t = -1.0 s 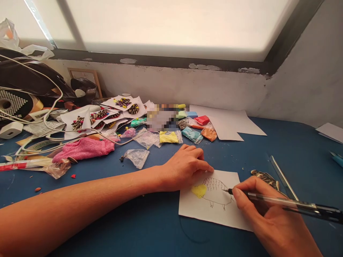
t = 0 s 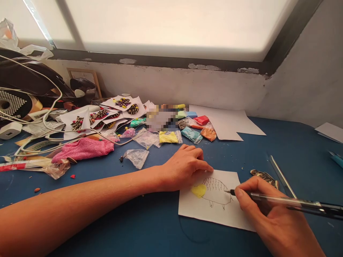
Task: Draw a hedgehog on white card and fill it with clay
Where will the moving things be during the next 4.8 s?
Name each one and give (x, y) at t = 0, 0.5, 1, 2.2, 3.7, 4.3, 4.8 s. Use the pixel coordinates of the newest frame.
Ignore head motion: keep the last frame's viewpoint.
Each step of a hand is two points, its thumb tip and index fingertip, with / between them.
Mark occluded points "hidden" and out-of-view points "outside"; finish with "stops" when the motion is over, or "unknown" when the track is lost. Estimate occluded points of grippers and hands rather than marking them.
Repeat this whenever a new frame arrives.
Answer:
black gel pen: (287, 203) (284, 206) (285, 205) (267, 213) (269, 209) (279, 208) (275, 209)
right hand: (237, 186)/(239, 201) (234, 188)/(235, 201) (235, 190)/(238, 204) (220, 195)/(219, 202) (222, 192)/(223, 201) (228, 191)/(231, 204) (225, 191)/(226, 200)

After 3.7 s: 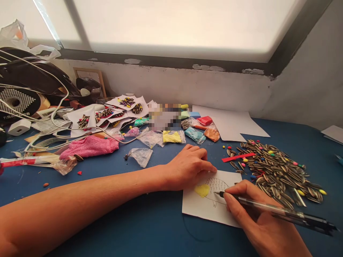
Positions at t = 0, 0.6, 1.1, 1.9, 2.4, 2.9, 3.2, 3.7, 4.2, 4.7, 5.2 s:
black gel pen: (273, 211) (284, 209) (280, 210) (286, 208) (281, 209) (289, 207) (285, 207) (285, 208) (292, 206) (285, 205) (284, 204)
left hand: (209, 170)/(216, 173) (209, 170)/(216, 173) (209, 169)/(216, 172) (210, 170)/(216, 173) (210, 169)/(216, 173) (210, 170)/(216, 173) (210, 170)/(216, 173) (210, 169)/(216, 173) (204, 164)/(213, 169) stops
right hand: (225, 192)/(226, 201) (232, 192)/(235, 204) (229, 191)/(229, 200) (236, 190)/(237, 202) (233, 190)/(233, 202) (239, 191)/(241, 204) (234, 190)/(235, 203) (235, 192)/(238, 205) (242, 190)/(245, 204) (235, 189)/(235, 198) (235, 189)/(237, 200)

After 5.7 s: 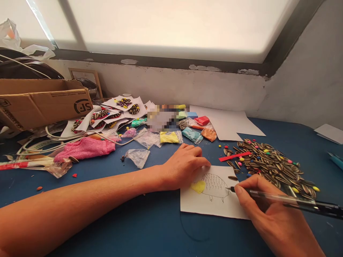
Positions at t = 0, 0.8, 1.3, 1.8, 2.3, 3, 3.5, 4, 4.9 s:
black gel pen: (286, 201) (291, 200) (280, 198) (291, 200) (269, 210) (259, 210) (272, 209) (264, 209) (267, 206)
right hand: (236, 184)/(238, 196) (238, 184)/(240, 196) (235, 185)/(238, 196) (241, 185)/(244, 198) (219, 191)/(220, 199) (216, 193)/(215, 200) (222, 190)/(223, 201) (219, 191)/(220, 200) (223, 190)/(223, 198)

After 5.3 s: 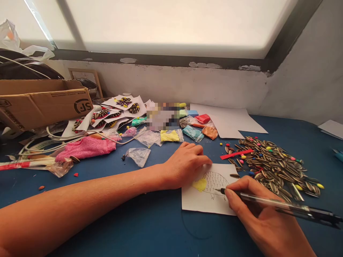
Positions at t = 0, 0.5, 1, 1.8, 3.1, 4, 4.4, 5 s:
right hand: (227, 188)/(228, 200) (224, 189)/(226, 200) (229, 186)/(232, 199) (229, 186)/(232, 200) (234, 187)/(234, 198) (231, 189)/(233, 201) (233, 189)/(236, 202) (233, 186)/(235, 196)

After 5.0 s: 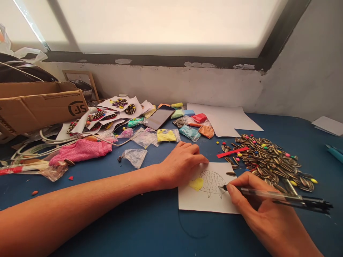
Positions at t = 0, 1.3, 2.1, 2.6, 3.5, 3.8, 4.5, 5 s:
black gel pen: (274, 197) (275, 198) (285, 214) (276, 212) (251, 202) (247, 202) (247, 201) (229, 150)
flat red strip: (233, 152) (233, 152) (233, 152) (233, 152) (233, 152) (233, 152) (233, 152) (221, 157)
left hand: (198, 161)/(207, 165) (198, 161)/(206, 165) (193, 155)/(202, 159) (196, 158)/(206, 165) (202, 162)/(206, 172) (202, 162)/(205, 171) (202, 162)/(206, 172) (201, 161)/(203, 172)
right hand: (229, 184)/(231, 194) (229, 185)/(233, 198) (233, 191)/(238, 206) (246, 182)/(233, 170) (238, 183)/(225, 172) (236, 182)/(222, 174) (237, 183)/(223, 175) (209, 143)/(208, 131)

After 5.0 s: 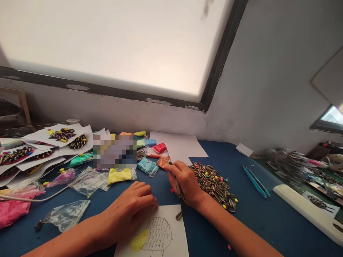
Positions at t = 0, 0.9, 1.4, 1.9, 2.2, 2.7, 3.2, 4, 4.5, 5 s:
black gel pen: (177, 183) (196, 206) (196, 191) (222, 225) (210, 205) (203, 202) (199, 224) (200, 234) (196, 234) (197, 234)
white card with hedgehog drawing: (153, 234) (155, 237) (159, 246) (157, 250) (152, 246) (154, 242) (152, 232) (157, 232) stops
flat red strip: (174, 189) (180, 185) (177, 181) (177, 177) stops
left hand: (152, 201)/(154, 213) (152, 203)/(154, 214) (153, 214)/(159, 226) (155, 210)/(158, 219) (152, 206)/(154, 217) (155, 206)/(157, 211) (158, 205)/(165, 200) outside/(174, 210) stops
right hand: (161, 178)/(161, 165) (182, 190)/(176, 185) (181, 177)/(175, 173) (197, 203)/(190, 203) (187, 188)/(180, 187) (181, 186)/(177, 183) (175, 218)/(174, 230) (172, 226)/(175, 239) (169, 228)/(171, 241) (170, 229)/(173, 245)

